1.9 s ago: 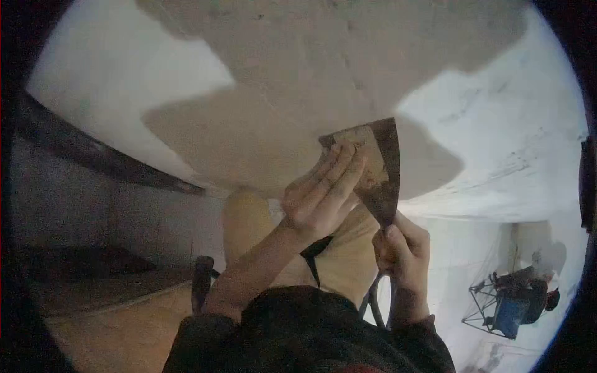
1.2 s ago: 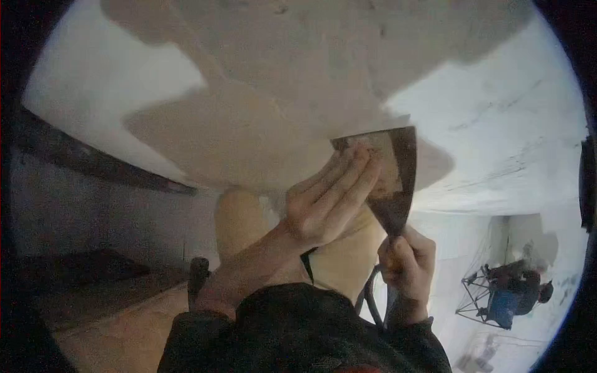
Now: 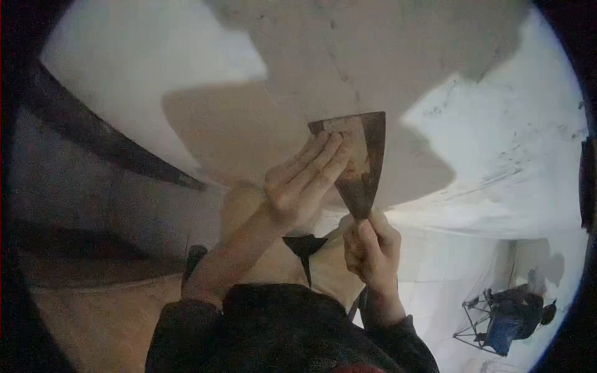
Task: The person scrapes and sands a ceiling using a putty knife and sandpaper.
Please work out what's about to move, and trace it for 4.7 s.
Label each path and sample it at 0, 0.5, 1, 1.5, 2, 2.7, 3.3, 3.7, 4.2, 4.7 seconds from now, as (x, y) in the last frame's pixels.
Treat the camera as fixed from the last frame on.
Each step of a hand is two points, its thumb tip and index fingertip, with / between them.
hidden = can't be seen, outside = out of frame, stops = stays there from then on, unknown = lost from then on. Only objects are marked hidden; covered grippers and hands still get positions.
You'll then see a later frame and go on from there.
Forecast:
wide metal putty knife with worn label: (356, 168) (344, 160) (348, 173) (352, 166) (347, 172) (354, 181) (370, 186) (367, 179) (353, 173) (365, 184)
left hand: (337, 168)/(344, 147) (320, 161)/(329, 141) (324, 172)/(333, 154) (331, 171)/(336, 146) (325, 172)/(338, 153) (333, 183)/(343, 165) (349, 186)/(364, 173) (346, 183)/(357, 166) (332, 177)/(341, 158) (342, 188)/(351, 171)
right hand: (364, 218)/(349, 212) (351, 209)/(336, 212) (350, 220)/(340, 215) (358, 217)/(345, 212) (352, 221)/(336, 209) (354, 225)/(341, 228) (371, 227)/(355, 216) (366, 223)/(350, 226) (355, 224)/(339, 209) (361, 245)/(361, 216)

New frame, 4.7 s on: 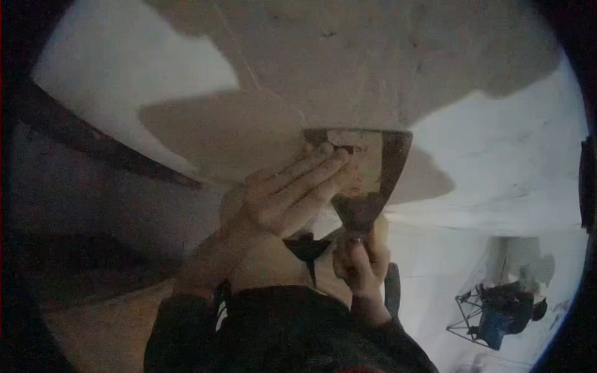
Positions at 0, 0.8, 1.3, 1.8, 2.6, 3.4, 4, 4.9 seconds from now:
wide metal putty knife with worn label: (359, 183) (347, 174) (341, 172) (350, 187) (336, 176) (350, 181) (354, 176) (354, 177)
left hand: (331, 188)/(344, 169) (321, 177)/(337, 158) (319, 164)/(329, 155) (331, 177)/(337, 172) (303, 175)/(317, 159) (309, 131)/(342, 159) (313, 129)/(334, 145) (313, 130)/(338, 155)
right hand: (354, 250)/(353, 217) (344, 232)/(328, 211) (337, 225)/(329, 203) (325, 243)/(333, 216) (341, 233)/(333, 203) (346, 242)/(337, 211) (343, 231)/(332, 227) (340, 231)/(327, 237)

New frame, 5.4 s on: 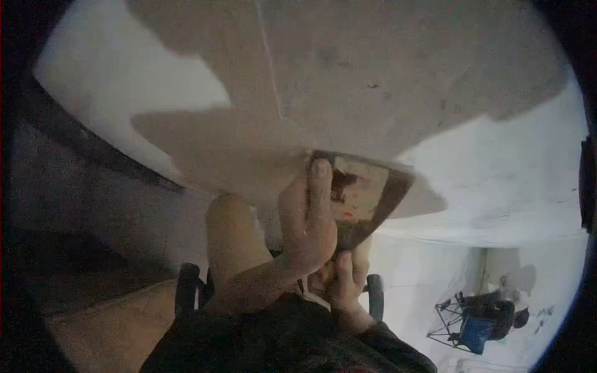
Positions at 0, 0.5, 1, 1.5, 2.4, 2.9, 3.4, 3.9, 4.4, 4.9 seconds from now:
wide metal putty knife with worn label: (351, 205) (346, 210) (343, 202) (352, 201) (346, 203) (348, 209) (339, 203) (324, 205) (328, 221) (345, 220)
left hand: (321, 167)/(332, 174) (326, 182)/(328, 198) (308, 160)/(323, 185) (318, 151)/(336, 175) (321, 158)/(328, 183) (301, 158)/(333, 180) (291, 162)/(313, 181) (275, 154)/(275, 130) (292, 178)/(311, 189) (285, 160)/(323, 188)
right hand: (343, 252)/(330, 250) (337, 251)/(322, 245) (339, 245)/(325, 246) (337, 251)/(319, 250) (333, 254)/(315, 250) (344, 265)/(329, 249) (333, 260)/(318, 253) (318, 264)/(299, 263) (327, 272)/(309, 263) (344, 278)/(324, 263)

